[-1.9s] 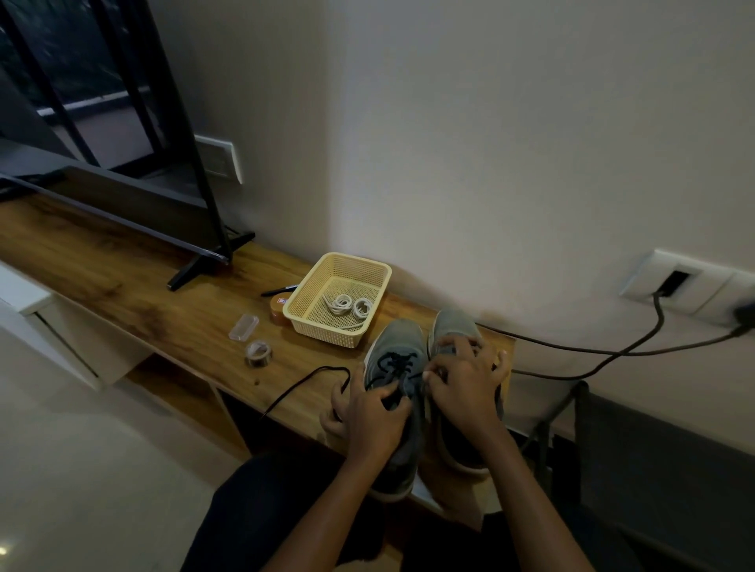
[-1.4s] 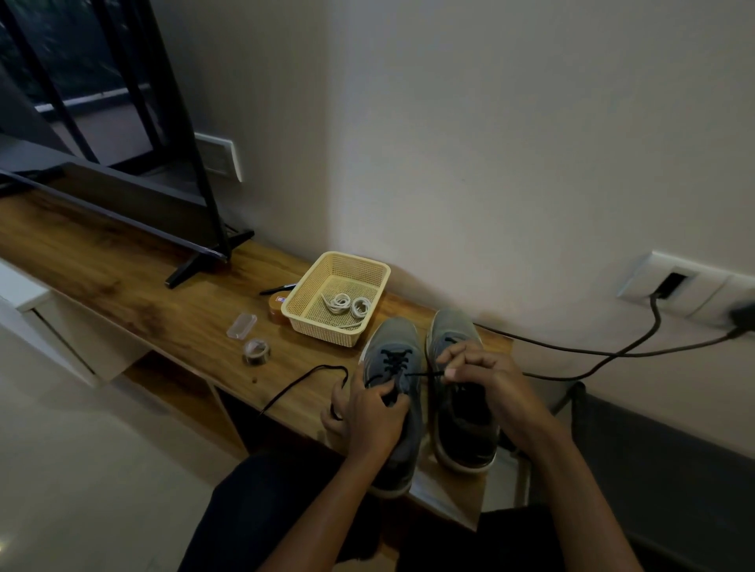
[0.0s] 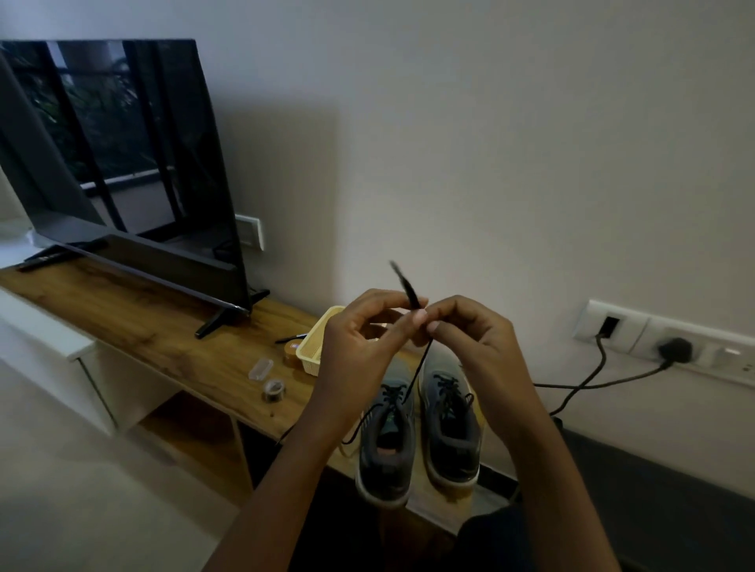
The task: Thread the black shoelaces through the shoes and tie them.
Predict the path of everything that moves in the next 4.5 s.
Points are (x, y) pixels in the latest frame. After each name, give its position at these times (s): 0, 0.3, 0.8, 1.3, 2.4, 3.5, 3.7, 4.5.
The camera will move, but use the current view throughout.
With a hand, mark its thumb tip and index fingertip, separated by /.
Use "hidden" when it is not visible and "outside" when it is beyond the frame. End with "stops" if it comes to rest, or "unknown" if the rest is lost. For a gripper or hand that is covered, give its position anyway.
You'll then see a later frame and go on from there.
black shoelace: (409, 387) (416, 406) (399, 399) (392, 393) stops
left hand: (422, 312)/(425, 298) (418, 293)/(430, 279) (383, 326)/(396, 330) (383, 399)/(378, 403) (367, 392)/(371, 393) (346, 379)/(351, 382) (351, 376)/(352, 376) (373, 393)/(372, 394)
right hand: (427, 321)/(416, 324) (438, 325)/(427, 325) (438, 337)/(434, 336) (403, 393)/(402, 393) (382, 408)/(381, 406) (402, 398)/(403, 402) (395, 406)/(405, 412) (406, 410)/(411, 415)

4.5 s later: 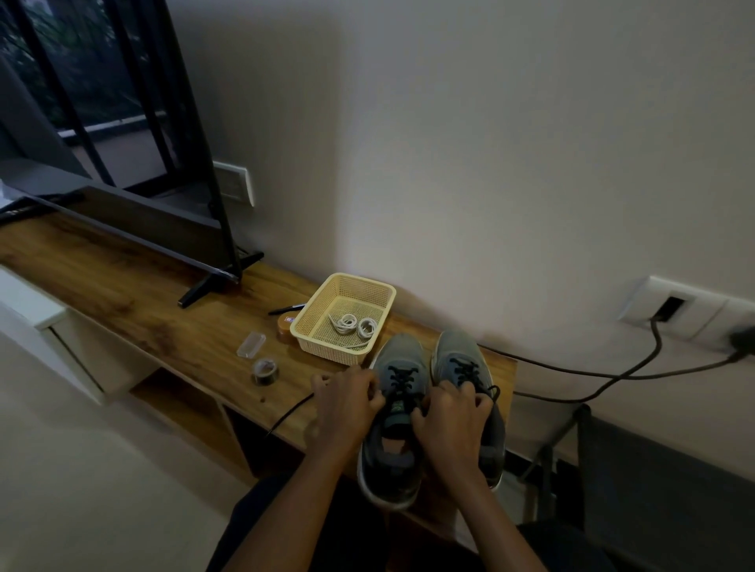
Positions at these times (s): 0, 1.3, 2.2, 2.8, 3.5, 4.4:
left hand: (379, 383)/(378, 384) (376, 373)/(384, 374) (372, 382)/(382, 387) (345, 357)/(350, 362) (373, 389)/(373, 394) (359, 392)/(354, 407)
right hand: (419, 404)/(425, 411) (419, 403)/(424, 408) (413, 427)/(422, 425) (408, 428)/(419, 423) (410, 395)/(414, 396) (414, 387)/(415, 399)

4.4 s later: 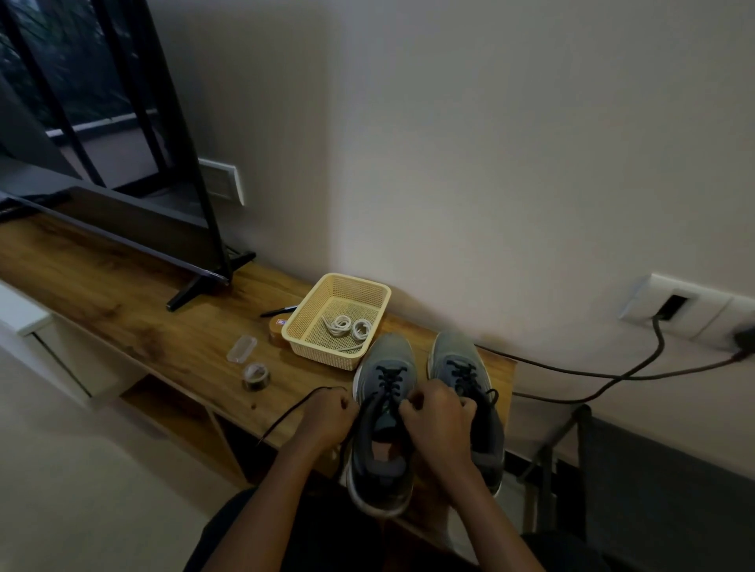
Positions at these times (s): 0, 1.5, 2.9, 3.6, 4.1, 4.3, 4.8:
left hand: (353, 397)/(347, 414) (374, 336)/(389, 333) (393, 406)/(388, 404) (388, 400)/(391, 403) (397, 403)/(397, 412) (395, 397)/(398, 410) (395, 404)/(397, 414)
right hand: (409, 392)/(411, 405) (416, 361)/(411, 357) (406, 396)/(405, 403) (408, 392)/(407, 394) stops

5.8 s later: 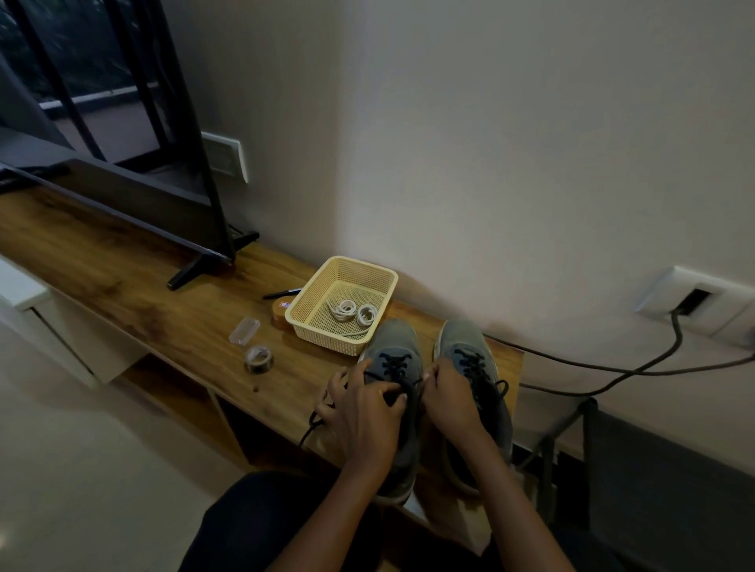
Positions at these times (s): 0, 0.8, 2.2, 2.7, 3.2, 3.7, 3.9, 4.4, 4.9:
left hand: (404, 390)/(400, 382) (389, 378)/(379, 381) (387, 389)/(342, 354) (375, 385)/(364, 381) (357, 382)/(379, 382) (356, 379)/(383, 382) (375, 377)/(385, 380) (365, 373)/(372, 373) (396, 371)/(400, 371)
right hand: (429, 369)/(426, 381) (418, 373)/(413, 362) (440, 368)/(440, 369) (436, 387)/(426, 366) (462, 367)/(460, 371) (514, 380)/(513, 385) (472, 385)/(467, 361) (464, 374)/(456, 374) (415, 367)/(404, 368)

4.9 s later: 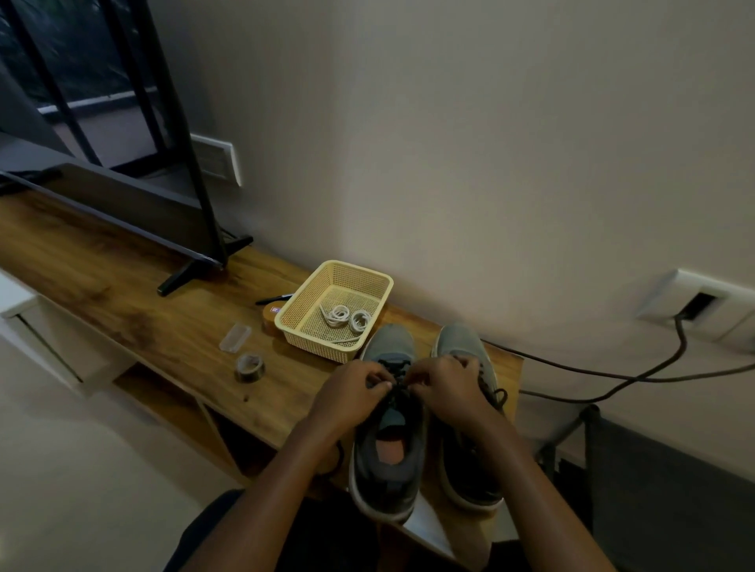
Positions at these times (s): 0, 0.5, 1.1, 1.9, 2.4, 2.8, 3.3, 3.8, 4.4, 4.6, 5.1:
left hand: (391, 379)/(395, 379) (385, 377)/(382, 388) (378, 364)/(386, 367) (388, 380)/(391, 377) (383, 376)/(386, 381) (374, 371)/(378, 375) (387, 371)/(391, 372) (393, 384)/(382, 343) (375, 382)/(361, 347) (368, 386)/(351, 341) (383, 393)/(364, 358)
right hand: (410, 376)/(399, 377) (408, 377)/(405, 385) (417, 368)/(408, 372) (405, 385)/(413, 389) (400, 378)/(395, 384) (402, 379)/(405, 384) (399, 363)/(400, 371) (419, 355)/(412, 359) (402, 443)/(412, 433) (412, 435)/(416, 429) (396, 412)/(425, 405)

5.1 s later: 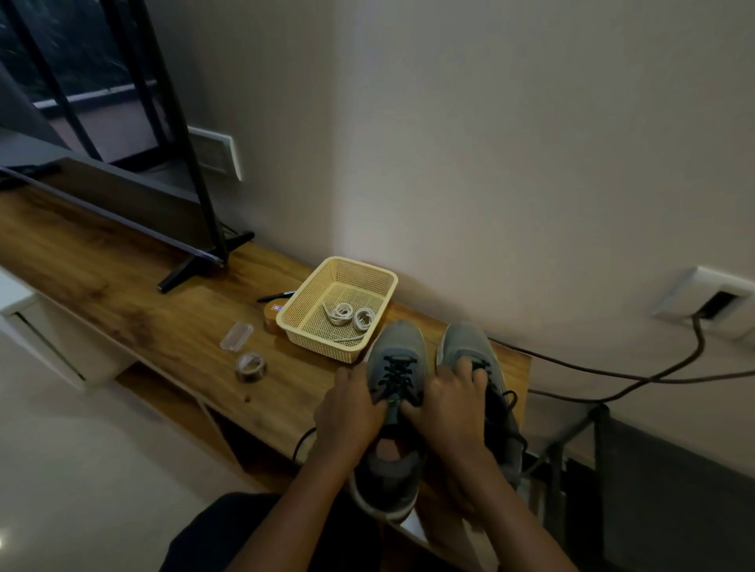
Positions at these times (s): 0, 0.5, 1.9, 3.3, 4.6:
grey sneaker: (393, 420) (391, 426) (397, 426) (398, 422) (454, 406)
grey sneaker: (483, 416) (483, 416) (483, 416) (483, 416) (530, 403)
black shoelace: (398, 379) (401, 382) (401, 394) (401, 384) (465, 379)
left hand: (388, 394)/(368, 358) (394, 328)/(397, 332) (401, 419)/(401, 402) (399, 394)/(382, 362) (443, 510)/(450, 513)
right hand: (401, 414)/(431, 408) (436, 351)/(454, 363) (412, 409)/(408, 414) (508, 410)/(502, 418) (520, 554)/(530, 535)

